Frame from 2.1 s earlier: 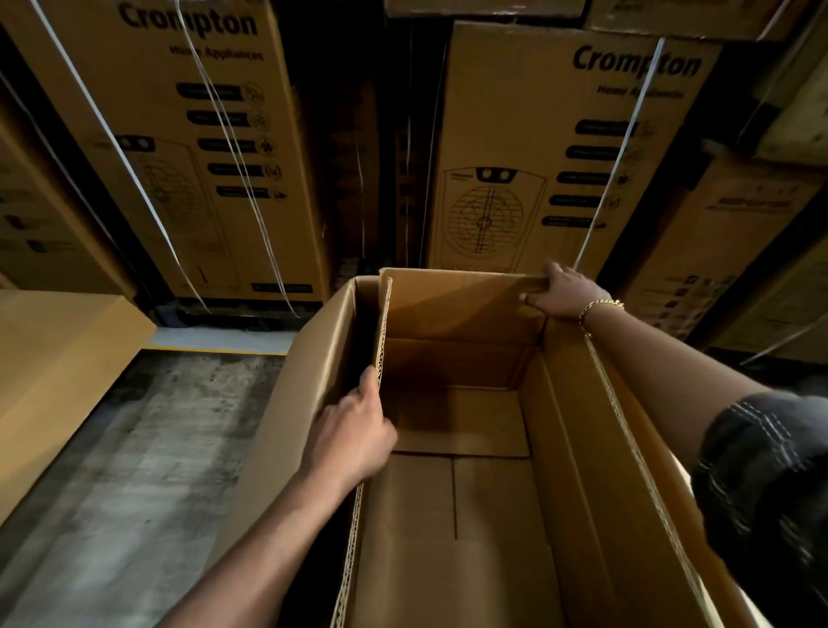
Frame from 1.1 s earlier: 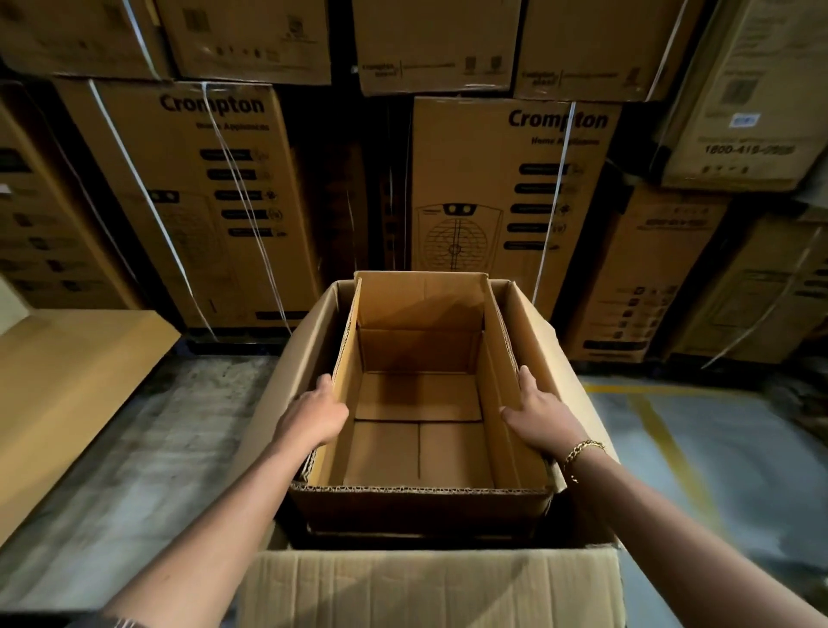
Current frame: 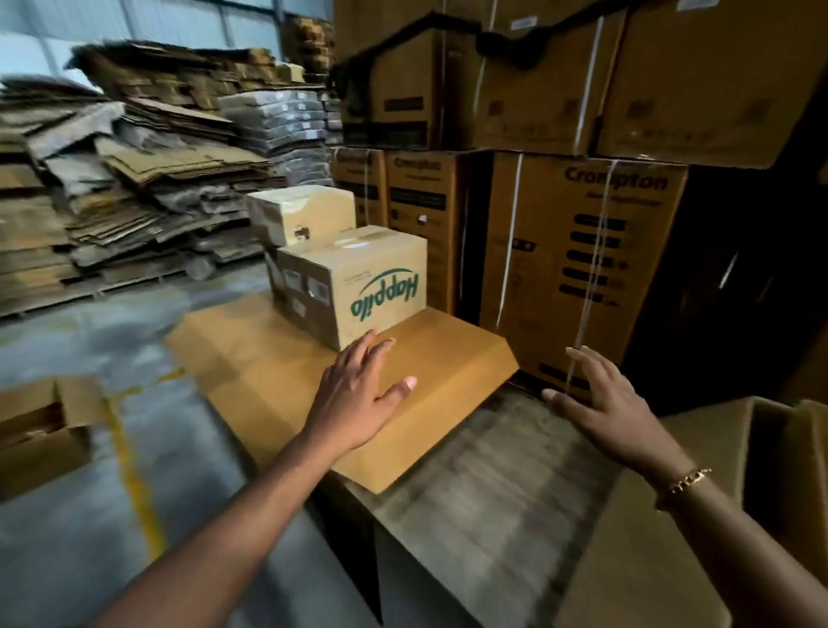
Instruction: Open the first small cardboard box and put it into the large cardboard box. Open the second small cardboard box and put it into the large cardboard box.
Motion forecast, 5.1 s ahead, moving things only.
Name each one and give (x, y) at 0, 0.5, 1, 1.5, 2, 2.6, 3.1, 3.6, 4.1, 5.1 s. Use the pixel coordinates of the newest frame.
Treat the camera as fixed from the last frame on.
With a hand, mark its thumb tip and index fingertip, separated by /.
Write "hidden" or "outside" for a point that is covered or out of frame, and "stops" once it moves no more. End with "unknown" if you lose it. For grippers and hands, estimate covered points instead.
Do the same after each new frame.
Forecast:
Happilo cardboard box with green print: (353, 285) (353, 285) (353, 285) (343, 282) (363, 306) (373, 306) (370, 298) (372, 317) (335, 302) (363, 317)
left hand: (409, 376)/(391, 336) (286, 314)/(278, 296) (271, 268)/(266, 262) (285, 236)/(282, 243) (291, 267)/(297, 277) (307, 259)/(312, 261) (276, 298)/(291, 292) (275, 344)/(278, 318) (230, 211)/(269, 232) (255, 321)/(270, 302)
right hand: (545, 391)/(566, 347) (381, 320)/(407, 294) (340, 271)/(368, 268) (336, 255)/(365, 267) (347, 281)/(363, 290) (357, 273)/(377, 282) (330, 316)/(367, 302) (329, 358)/(356, 337) (337, 231)/(350, 260) (319, 343)/(347, 318)

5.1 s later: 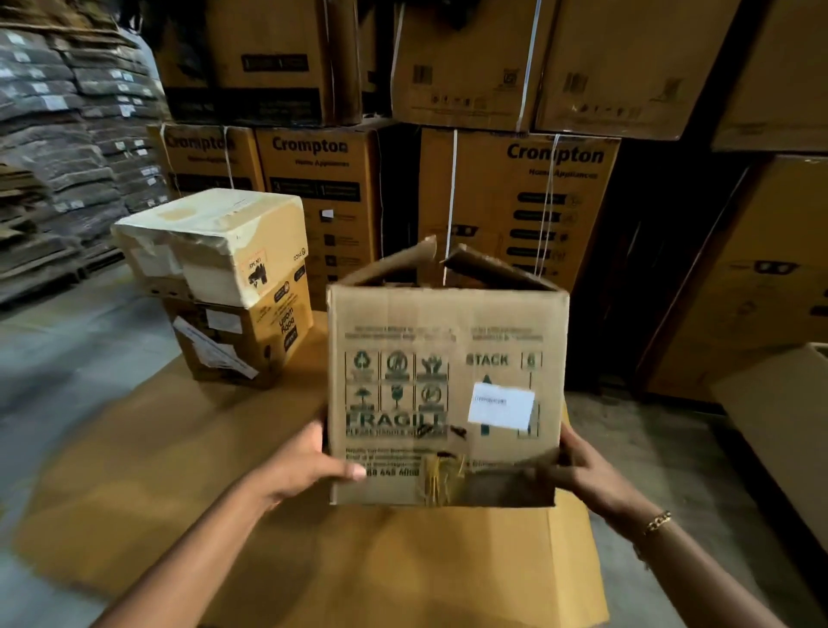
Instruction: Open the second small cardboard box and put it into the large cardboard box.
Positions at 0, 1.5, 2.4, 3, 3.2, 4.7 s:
Happilo cardboard box with green print: (446, 382) (479, 301) outside outside outside outside
left hand: (369, 478)/(354, 424) (420, 357)/(396, 337) outside outside outside outside
right hand: (534, 475)/(529, 411) (543, 363)/(577, 346) outside outside outside outside

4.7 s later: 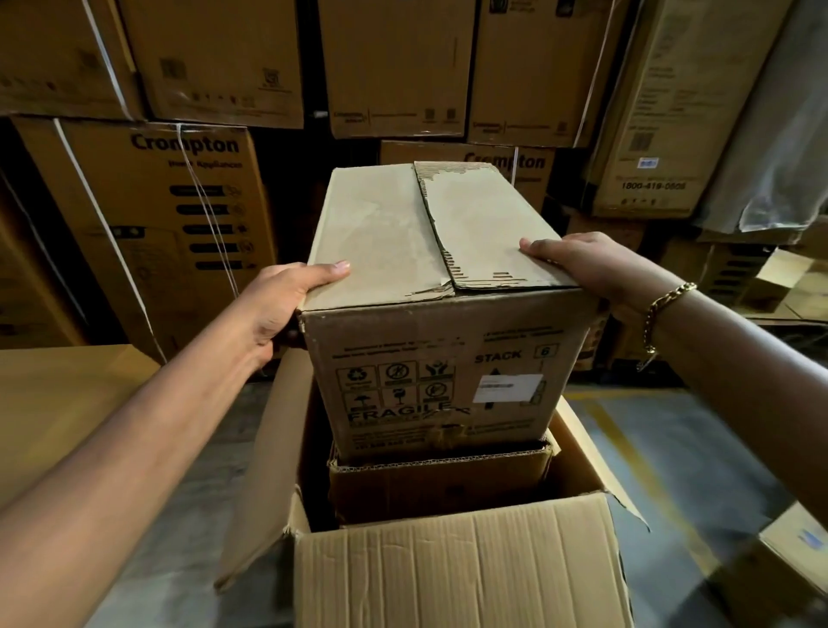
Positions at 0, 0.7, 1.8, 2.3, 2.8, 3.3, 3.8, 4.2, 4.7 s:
Happilo cardboard box with green print: (440, 304) (429, 369) (423, 381) (426, 378) (427, 382) (424, 376) (425, 400) (429, 416) (424, 407)
left hand: (353, 267)/(345, 285) (364, 384)/(356, 369) (435, 417)/(402, 392) (306, 356)/(315, 370) (295, 415)/(272, 399) (317, 395)/(313, 386) (393, 454)/(363, 446) (413, 475)/(363, 489) (390, 407)/(361, 385)
right hand: (519, 238)/(535, 265) (488, 367)/(506, 374) (431, 404)/(454, 381) (482, 349)/(485, 343) (574, 392)/(570, 368) (468, 359)/(483, 378) (486, 454)/(497, 470) (472, 464)/(501, 470) (460, 458)/(494, 453)

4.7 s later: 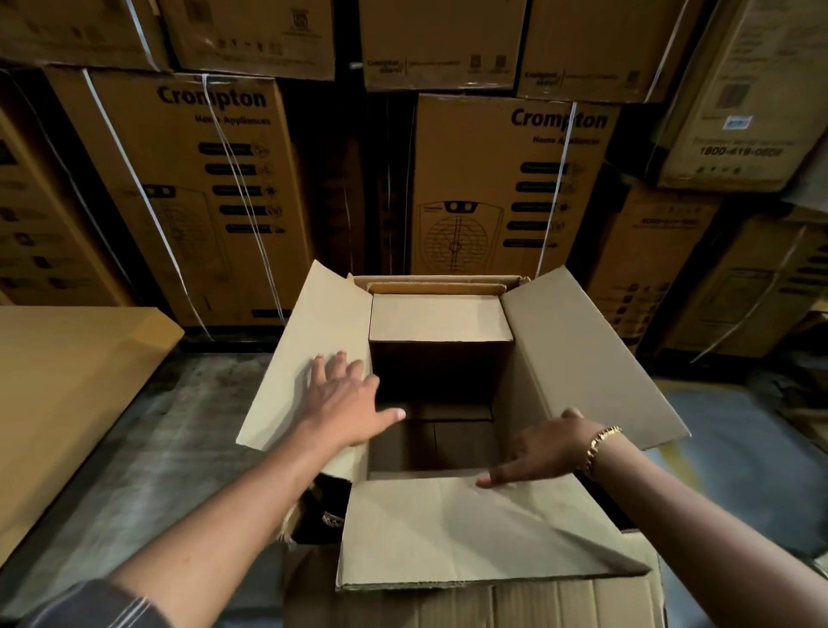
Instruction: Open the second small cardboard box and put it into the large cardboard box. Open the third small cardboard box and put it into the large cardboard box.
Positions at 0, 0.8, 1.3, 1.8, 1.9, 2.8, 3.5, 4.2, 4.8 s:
Happilo cardboard box with green print: (442, 408) (435, 388) (434, 384) (433, 386) (435, 384) (449, 407) (415, 417) hidden hidden
left hand: (404, 405)/(374, 375) (394, 307)/(381, 259) (395, 298)/(388, 259) (391, 311)/(386, 270) (387, 322)/(376, 285) (340, 425)/(307, 376) (183, 393)/(159, 342) outside outside
right hand: (479, 474)/(520, 465) (474, 294)/(490, 260) (476, 300)/(487, 272) (483, 312)/(497, 279) (495, 319)/(512, 287) (586, 429)/(612, 395) (445, 333)/(477, 280) outside outside

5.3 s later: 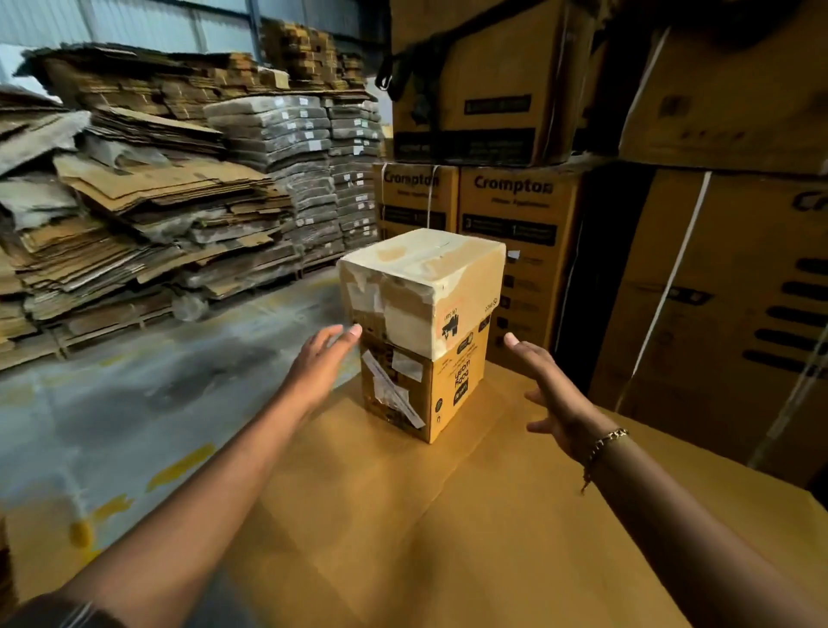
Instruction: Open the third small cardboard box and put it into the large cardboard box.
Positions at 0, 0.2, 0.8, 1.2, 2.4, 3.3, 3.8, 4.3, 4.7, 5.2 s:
small white and tan cardboard box: (424, 289) (424, 289) (429, 298) (425, 297) (504, 338) (635, 594) (629, 599) outside outside hidden
left hand: (360, 321)/(349, 326) (341, 276)/(344, 286) (343, 241)/(362, 278) (354, 257)/(365, 284) (433, 368)/(421, 350) (541, 475)/(521, 448) (532, 627)/(511, 544) (511, 573)/(519, 593) outside/(607, 594) unknown
right hand: (505, 342)/(516, 342) (465, 303)/(488, 318) (437, 272)/(449, 306) (434, 277)/(433, 308) (558, 409)/(581, 380) outside/(800, 600) outside outside outside unknown

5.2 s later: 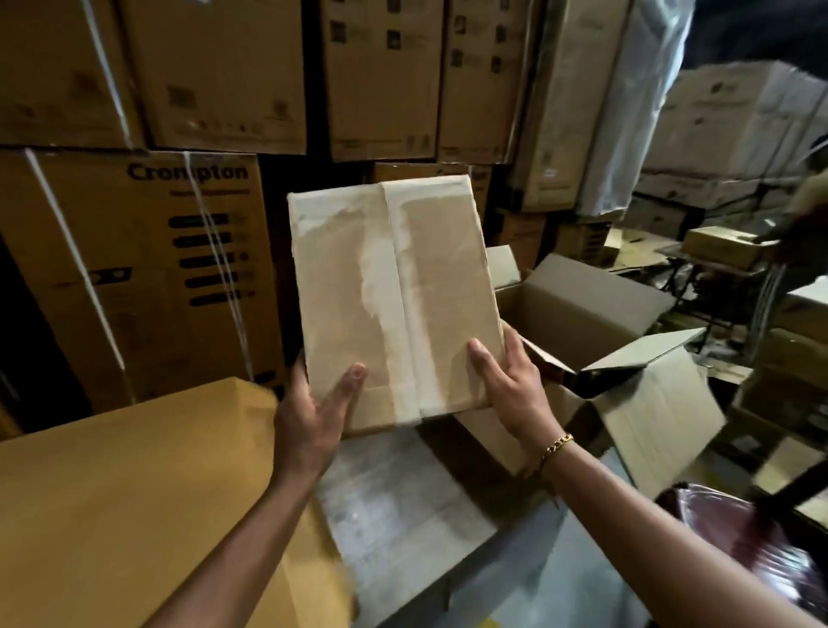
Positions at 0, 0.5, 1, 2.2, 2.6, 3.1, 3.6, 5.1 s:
small white and tan cardboard box: (395, 304) (549, 218) (575, 222) (555, 349) (559, 345) (564, 337) (566, 331) (583, 320)
left hand: (356, 370)/(327, 351) (520, 268)/(484, 251) (553, 255)/(532, 243) (564, 353)/(525, 345) (554, 339)/(527, 318) (537, 329)/(523, 313) (531, 324)/(518, 309) (587, 350)/(570, 349)
right hand: (471, 341)/(481, 317) (609, 253)/(613, 239) (619, 240)/(619, 239) (577, 351)/(568, 345) (567, 353)/(557, 346) (559, 331)/(552, 326) (582, 305)/(565, 293) (612, 329)/(607, 332)

